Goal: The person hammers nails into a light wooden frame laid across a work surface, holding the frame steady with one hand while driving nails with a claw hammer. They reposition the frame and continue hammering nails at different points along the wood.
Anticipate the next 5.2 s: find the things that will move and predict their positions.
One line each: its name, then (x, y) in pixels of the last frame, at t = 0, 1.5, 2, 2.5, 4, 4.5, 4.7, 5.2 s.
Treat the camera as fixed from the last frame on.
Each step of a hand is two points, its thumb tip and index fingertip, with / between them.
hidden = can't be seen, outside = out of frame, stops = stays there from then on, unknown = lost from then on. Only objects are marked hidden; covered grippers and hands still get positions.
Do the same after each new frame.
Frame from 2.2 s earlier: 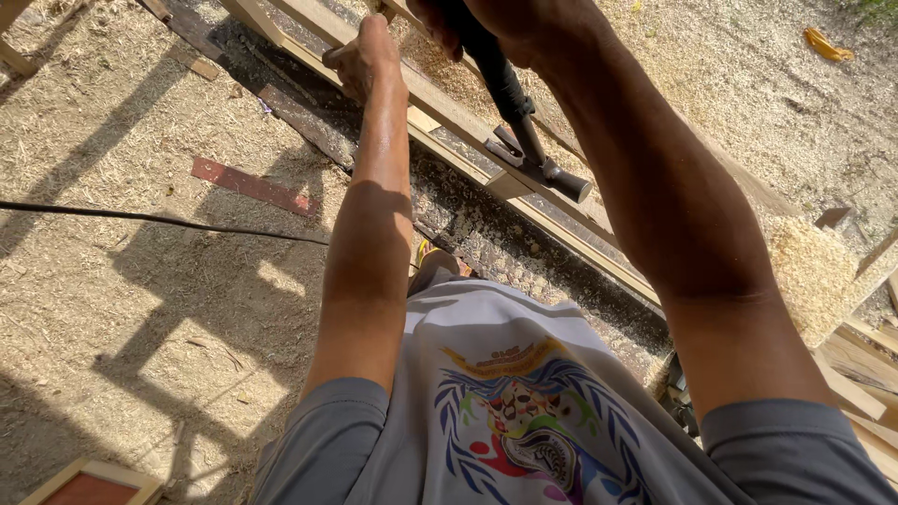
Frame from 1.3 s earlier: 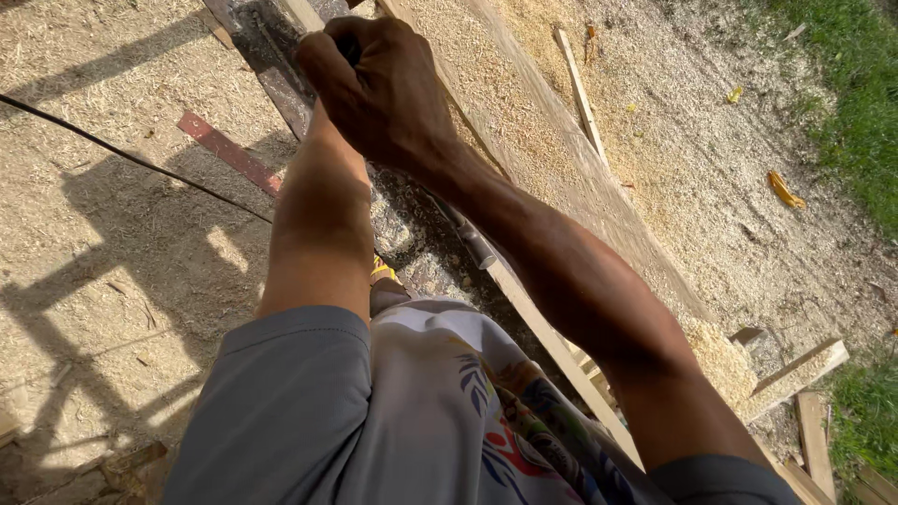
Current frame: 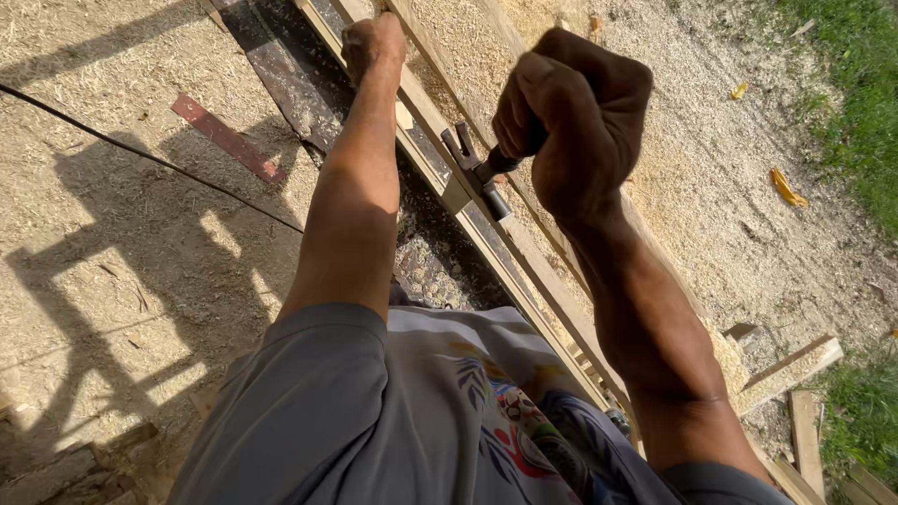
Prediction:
claw hammer with black grip: (502, 159) (545, 221) (496, 156) (460, 110) hidden hidden hidden (370, 169)
light wooden frame: (459, 191) (473, 191) (472, 188) (474, 188) (445, 207) (439, 204) (438, 205) (425, 210)
left hand: (374, 52)/(371, 65) (389, 67)/(380, 78) (397, 69)/(389, 80) (376, 75)/(371, 87) (346, 73)/(349, 85) (342, 74)/(345, 87) (342, 71)/(344, 86) (317, 77)/(322, 92)
right hand: (552, 29)/(545, 112) (718, 157)/(676, 202) unknown

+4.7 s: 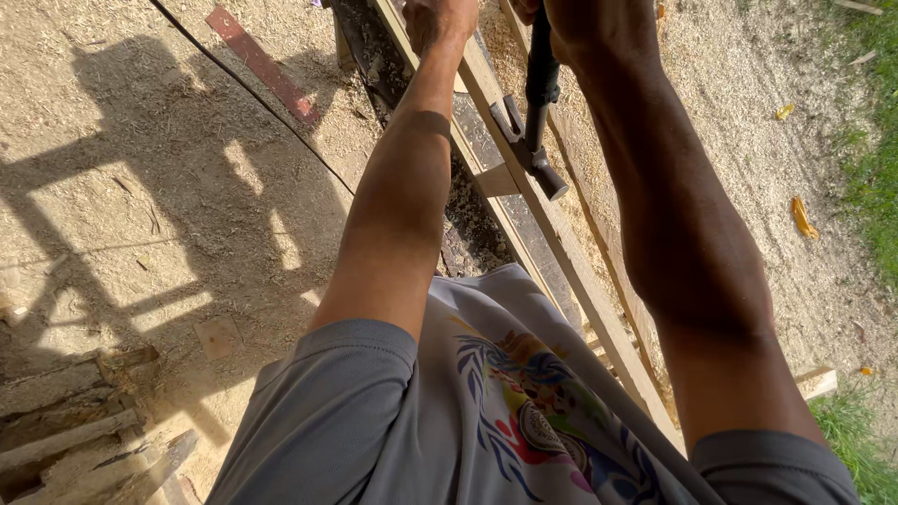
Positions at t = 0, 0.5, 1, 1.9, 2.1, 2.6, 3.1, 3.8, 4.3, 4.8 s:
claw hammer with black grip: hidden (491, 134) (554, 174) (619, 204) (614, 136) (707, 343) (611, 279) (494, 252) (465, 223) (465, 223)
light wooden frame: (500, 178) (485, 181) (495, 177) (514, 179) (518, 179) (513, 179) (531, 162) (544, 180) (550, 184) (535, 190)
left hand: (431, 16)/(430, 33) (405, 18)/(406, 36) (419, 6)/(414, 26) unknown

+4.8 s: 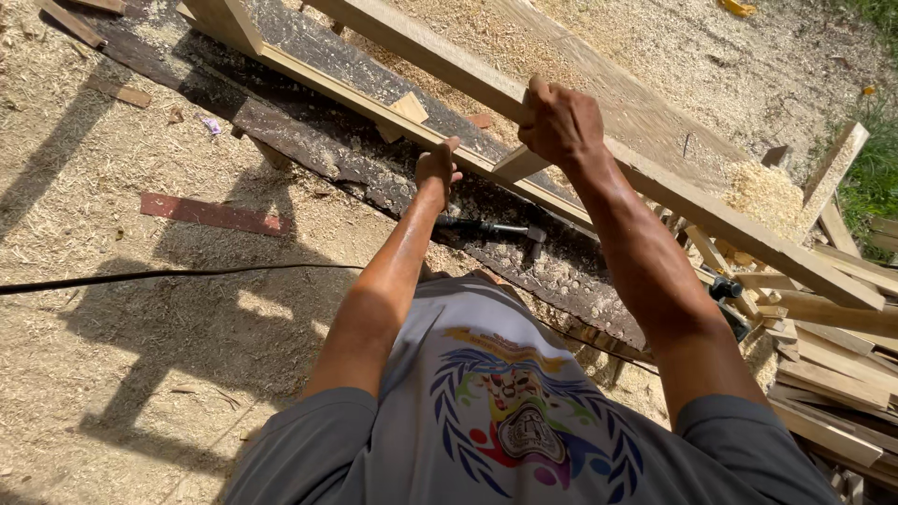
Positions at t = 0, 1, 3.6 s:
light wooden frame: (522, 161) (619, 268) (475, 93)
left hand: (456, 132)/(454, 147) (538, 188)/(521, 184) (643, 59)/(670, 53)
right hand: (527, 116)/(539, 96) (691, 257)/(735, 253) (508, 153)/(498, 154)

